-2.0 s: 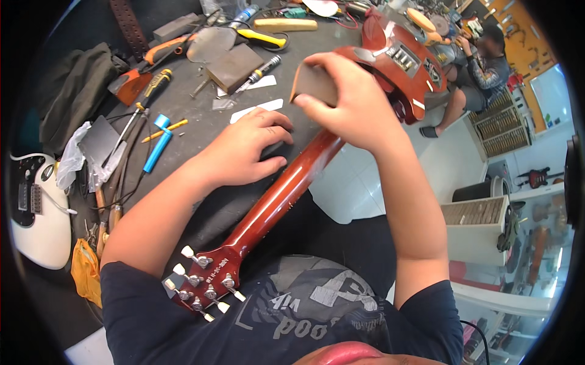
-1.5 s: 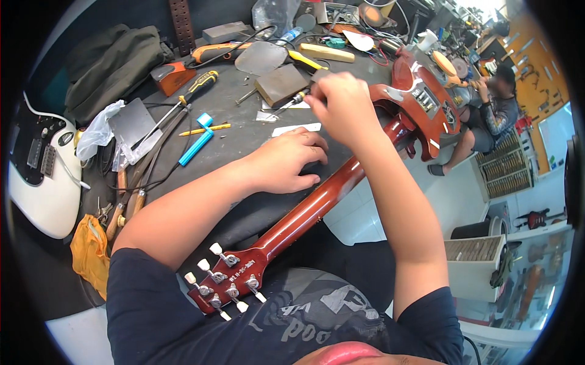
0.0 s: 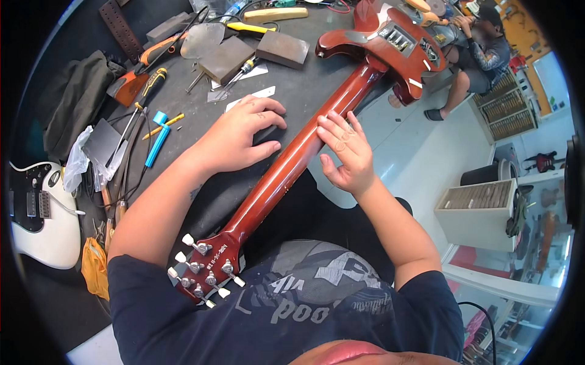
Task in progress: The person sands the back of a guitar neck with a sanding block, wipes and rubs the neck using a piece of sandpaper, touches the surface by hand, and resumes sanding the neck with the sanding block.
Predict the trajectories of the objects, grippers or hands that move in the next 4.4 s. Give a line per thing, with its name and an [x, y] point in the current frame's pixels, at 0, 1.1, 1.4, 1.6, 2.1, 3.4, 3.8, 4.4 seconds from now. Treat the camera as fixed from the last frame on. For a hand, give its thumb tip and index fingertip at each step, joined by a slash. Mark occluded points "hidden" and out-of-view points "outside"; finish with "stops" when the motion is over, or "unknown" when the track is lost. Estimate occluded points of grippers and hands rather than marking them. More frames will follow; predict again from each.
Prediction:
reddish-brown sandpaper with printed back: hidden hidden hidden hidden hidden [316, 138] [342, 180] [364, 145]
left hand: [272, 144]/[280, 126] [271, 144]/[280, 126] [276, 153]/[283, 130] [298, 196]/[313, 169] [297, 188]/[320, 153] [299, 133]/[301, 112] [307, 158]/[313, 139] [281, 127]/[293, 123]
right hand: [322, 151]/[317, 125] [316, 172]/[308, 147] [336, 120]/[332, 109] [364, 15]/[364, 15] outside [355, 139]/[353, 122] [368, 184]/[380, 152] [360, 147]/[366, 147]

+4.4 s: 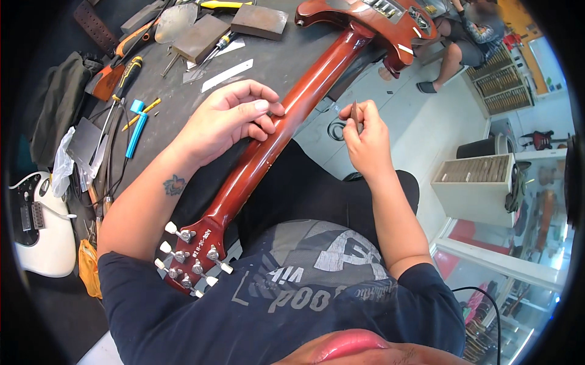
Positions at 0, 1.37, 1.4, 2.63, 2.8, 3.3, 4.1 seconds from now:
reddish-brown sandpaper with printed back: [354, 114] [327, 104] [324, 108] [321, 109] [317, 116] [310, 115] [303, 116]
left hand: [260, 97]/[274, 94] [272, 103]/[286, 105] stops
right hand: [350, 116]/[356, 116] [327, 119]/[303, 111] [327, 120]/[302, 111] [324, 122]/[302, 110] [320, 125]/[299, 114] [322, 127]/[305, 121] [318, 121]/[305, 108]

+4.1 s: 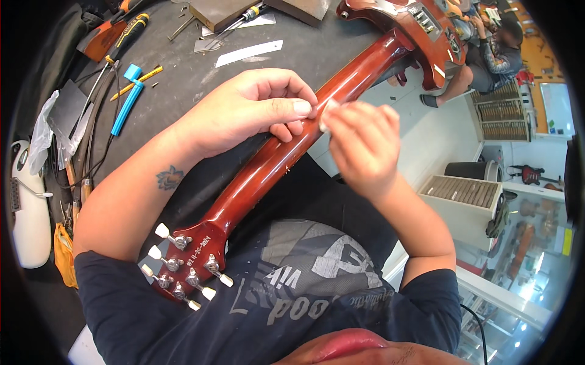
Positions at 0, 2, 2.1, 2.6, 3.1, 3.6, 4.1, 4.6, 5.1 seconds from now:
reddish-brown sandpaper with printed back: [327, 117] [331, 119] [315, 136] [328, 118] [337, 106] [329, 114] [323, 123] [314, 132] [316, 130]
left hand: [303, 103]/[313, 104] [300, 101]/[311, 103] [299, 102]/[311, 104] [299, 99]/[310, 102] [297, 101]/[309, 103] [298, 99]/[310, 102] [288, 84]/[300, 85] [287, 81]/[304, 76] [287, 82]/[304, 76]
right hand: [342, 125]/[334, 109] [332, 134]/[332, 117] [327, 143]/[325, 127] [329, 139]/[325, 122] [333, 131]/[330, 114] [337, 130]/[330, 112] [335, 135]/[329, 118] [330, 139]/[324, 126] [330, 136]/[325, 124]

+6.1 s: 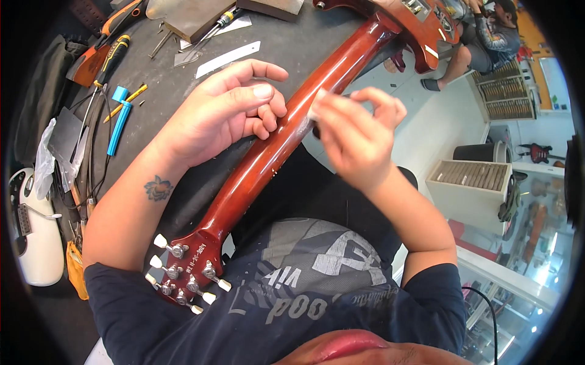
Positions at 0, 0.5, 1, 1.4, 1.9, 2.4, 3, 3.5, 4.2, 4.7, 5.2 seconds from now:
reddish-brown sandpaper with printed back: [316, 107] [305, 121] [296, 132] [313, 118] [300, 144] [303, 149] [305, 134] [346, 129] [336, 147] [337, 147] [333, 147]
left hand: [262, 83]/[284, 75] [262, 82]/[285, 74] [263, 83]/[284, 76] [264, 84]/[285, 76] [261, 82]/[283, 74] [261, 82]/[283, 74] [260, 82]/[284, 74] [285, 149]/[297, 103] [319, 99]/[298, 56] [302, 103]/[291, 53] [280, 127]/[281, 68]
right hand: [319, 135]/[313, 120] [317, 130]/[311, 118] [316, 138]/[304, 126] [316, 145]/[306, 130] [312, 147]/[306, 135] [315, 149]/[308, 136] [311, 146]/[305, 135] [347, 132]/[347, 126] [335, 145]/[334, 144] [343, 140]/[341, 139] [337, 140]/[336, 139]

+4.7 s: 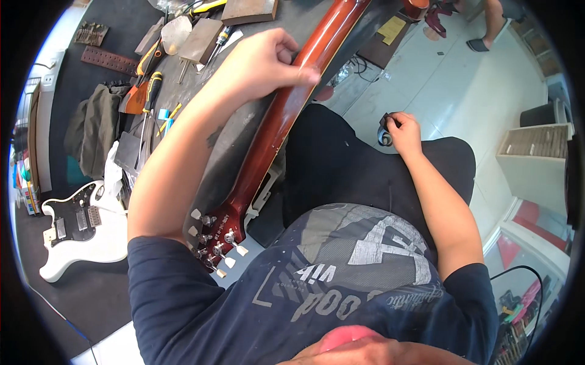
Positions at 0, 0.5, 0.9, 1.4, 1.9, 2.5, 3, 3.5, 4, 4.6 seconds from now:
reddish-brown sandpaper with printed back: [386, 125] [381, 126] [382, 125] [384, 124] [391, 116] [358, 116] [333, 125] [336, 129] [327, 126] [325, 128]
left hand: [307, 85]/[288, 45] [290, 111]/[284, 60] [295, 106]/[287, 54] [297, 102]/[292, 45] [303, 86]/[290, 51] [276, 62]/[283, 51] [263, 60]/[279, 47] [273, 65]/[286, 52] stops
right hand: [389, 117]/[389, 116] [384, 117]/[384, 117] [384, 116]/[384, 116] [385, 114]/[385, 115] [396, 102]/[396, 105] [363, 89]/[356, 97] [344, 117]/[334, 107] [334, 113]/[334, 110] [324, 101]/[324, 107] [316, 103]/[324, 112]

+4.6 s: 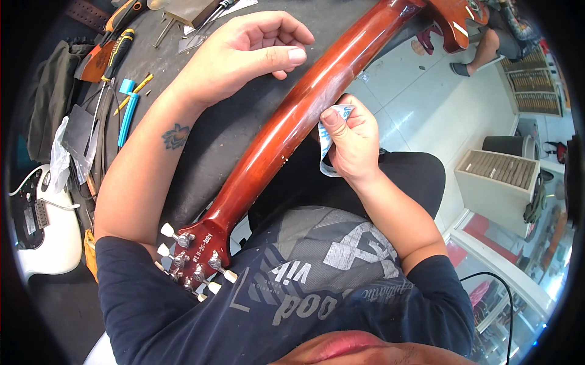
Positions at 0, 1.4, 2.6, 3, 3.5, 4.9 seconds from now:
left hand: [296, 54]/[312, 40] [313, 98]/[318, 60] [315, 100]/[319, 60] [315, 101]/[320, 62] [312, 98]/[318, 60] [312, 93]/[316, 61]

